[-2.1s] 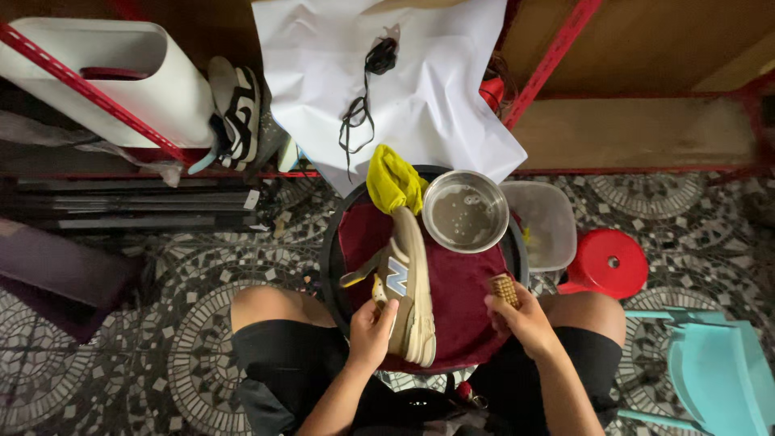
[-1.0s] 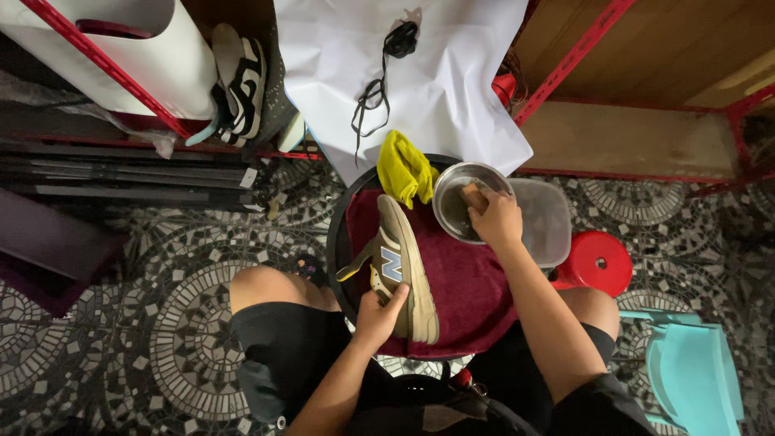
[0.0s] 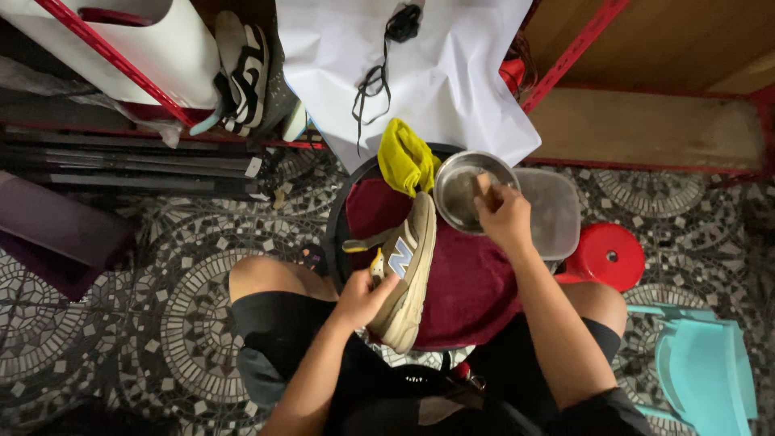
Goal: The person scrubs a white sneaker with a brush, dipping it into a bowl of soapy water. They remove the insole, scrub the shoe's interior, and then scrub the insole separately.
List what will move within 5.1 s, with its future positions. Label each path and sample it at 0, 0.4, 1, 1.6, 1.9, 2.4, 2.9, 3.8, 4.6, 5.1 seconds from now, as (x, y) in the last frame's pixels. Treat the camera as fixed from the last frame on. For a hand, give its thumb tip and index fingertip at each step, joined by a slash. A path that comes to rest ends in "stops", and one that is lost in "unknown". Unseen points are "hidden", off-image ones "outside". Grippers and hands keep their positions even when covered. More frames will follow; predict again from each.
wooden scrub brush: (487, 190) (496, 202) (432, 290) (440, 277) (435, 275) (435, 268) (435, 269) (414, 302) (418, 290) (427, 272)
left hand: (405, 272)/(390, 293) (407, 290)/(380, 301) (388, 282)/(380, 298) (391, 285)/(382, 299) (391, 284)/(382, 297) (384, 283)/(381, 294) (388, 286)/(385, 296) (384, 280)/(380, 296) stops
right hand: (477, 201)/(493, 191) (501, 203)/(505, 201) (432, 299)/(439, 287) (438, 294)/(447, 277) (438, 294)/(446, 279) (435, 287)/(445, 272) (432, 286)/(443, 269) (419, 317)/(421, 302) (424, 304)/(424, 285) (433, 287)/(436, 274)

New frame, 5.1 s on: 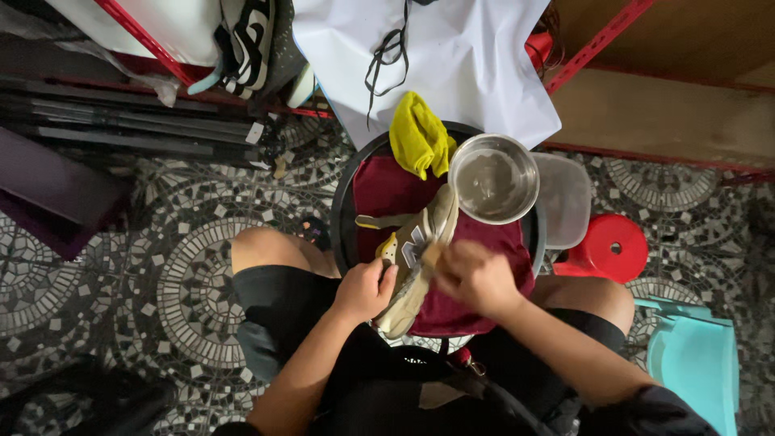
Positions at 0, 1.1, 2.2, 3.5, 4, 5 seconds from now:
beige New Balance sneaker: (419, 257) (419, 255) (412, 244) (420, 273) stops
wooden scrub brush: (435, 258) (424, 298) (438, 270) (449, 258) (456, 248) (463, 232)
left hand: (394, 269)/(380, 281) (393, 265)/(383, 278) (415, 260)/(398, 290) (412, 279)/(377, 291) (412, 280)/(377, 290) (410, 277)/(377, 284)
right hand: (440, 274)/(445, 260) (429, 310)/(439, 308) (433, 290)/(440, 242) (452, 281)/(445, 253) (454, 271)/(454, 241) (462, 252)/(468, 224)

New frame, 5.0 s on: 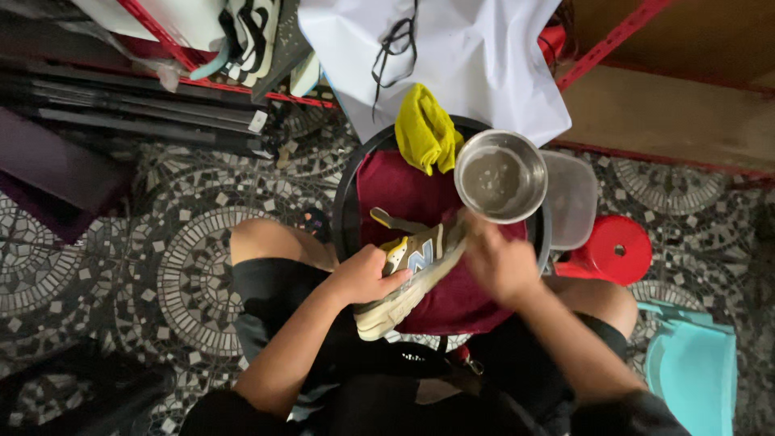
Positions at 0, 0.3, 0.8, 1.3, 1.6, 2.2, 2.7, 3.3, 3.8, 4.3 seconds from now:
beige New Balance sneaker: (418, 270) (413, 269) (420, 269) (419, 273) (419, 270) (419, 270) (417, 269) (416, 267) (413, 267) (409, 255)
wooden scrub brush: (466, 230) (440, 265) (424, 279) (448, 272) (432, 281) (415, 299) (422, 293) (442, 266) (423, 283) (480, 261)
left hand: (411, 274)/(377, 279) (404, 263)/(370, 280) (411, 266)/(378, 283) (414, 268)/(384, 283) (410, 265)/(382, 280) (408, 263)/(375, 285) (408, 265)/(373, 282) (409, 263)/(377, 280) (401, 265)/(372, 283) (393, 255)/(377, 282)
right hand: (465, 251)/(472, 222) (435, 283)/(429, 256) (422, 297)/(420, 273) (437, 285)/(440, 257) (430, 296)/(428, 269) (412, 317)/(408, 289) (422, 306)/(414, 286) (437, 279)/(435, 251) (418, 298)/(419, 272) (476, 272)/(506, 234)

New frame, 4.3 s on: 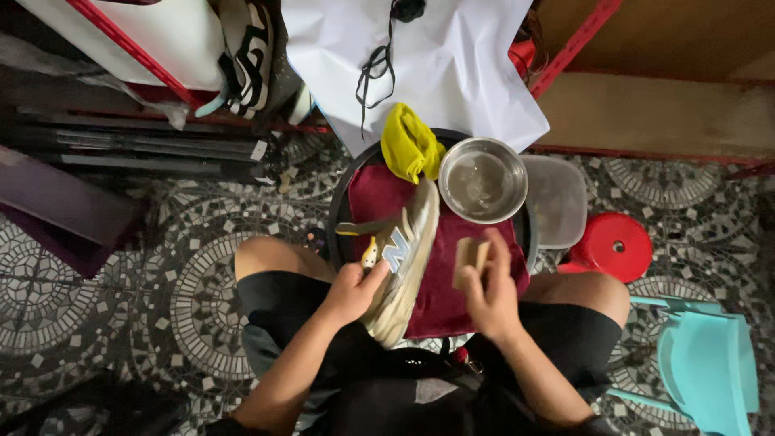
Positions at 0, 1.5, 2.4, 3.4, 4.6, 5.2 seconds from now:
beige New Balance sneaker: (403, 262) (404, 248) (410, 225) (413, 224) (406, 254) (406, 254)
wooden scrub brush: (470, 262) (489, 175) (441, 250) (424, 266) (486, 258) (484, 255)
left hand: (388, 263)/(375, 290) (431, 264)/(422, 255) (410, 244)/(391, 276) (407, 240)/(396, 273) (458, 304)/(458, 326) (366, 257)/(328, 219)
right hand: (467, 273)/(492, 234) (481, 188)/(503, 173) (439, 265)/(441, 230) (435, 280)/(422, 252) (496, 261)/(494, 247) (479, 262)/(494, 247)

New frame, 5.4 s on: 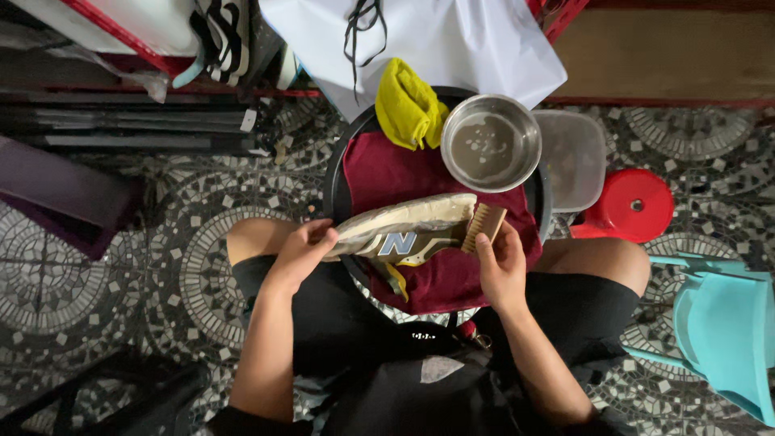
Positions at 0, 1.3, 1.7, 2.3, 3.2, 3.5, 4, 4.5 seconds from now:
beige New Balance sneaker: (403, 231) (408, 250) stops
wooden scrub brush: (483, 228) (449, 224) (459, 214) (458, 211) (436, 230) (456, 219) (447, 213) (433, 227)
left hand: (340, 224)/(330, 220) (369, 281)/(360, 251) stops
right hand: (481, 235)/(494, 219) (445, 239)/(441, 207) (453, 233)/(453, 200) (451, 226)/(451, 192) (431, 245)/(420, 216) (451, 229)/(446, 199) (447, 226)/(439, 198) (432, 240)/(421, 213)

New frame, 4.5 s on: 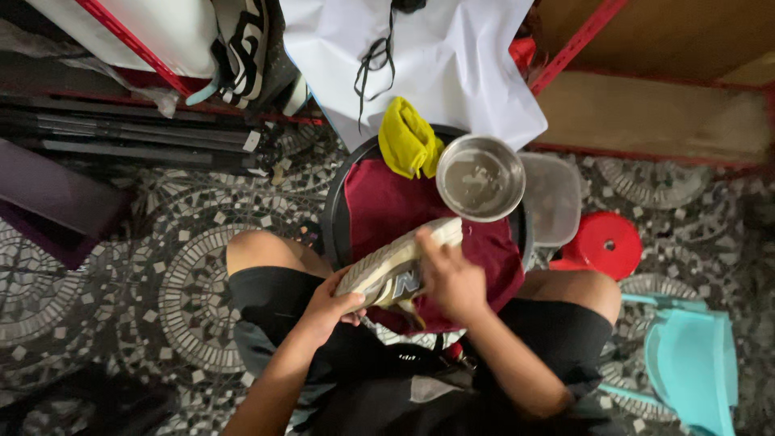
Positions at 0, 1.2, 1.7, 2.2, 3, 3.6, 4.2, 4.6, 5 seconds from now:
beige New Balance sneaker: (398, 269) (396, 269) (412, 289) (433, 276) (430, 236) (409, 229) (416, 255) (409, 262) (411, 253)
wooden scrub brush: (427, 247) (443, 228) (545, 268) (545, 277) (531, 273) (499, 306) (527, 261) (492, 187) (480, 183)
left hand: (365, 297)/(357, 270) (364, 294)/(356, 270) (345, 287)/(362, 267) (351, 279)/(374, 255) (455, 332)/(457, 293) (410, 264)/(417, 244) (394, 254)/(375, 279) (396, 263)/(376, 272) (415, 241)/(403, 234)
right hand: (426, 260)/(417, 234) (438, 240)/(440, 207) (567, 260)/(543, 250) (504, 286)/(517, 275) (502, 279)/(500, 253) (459, 310)/(470, 273) (534, 258)/(515, 269) (483, 200)/(498, 179) (475, 198)/(488, 179)

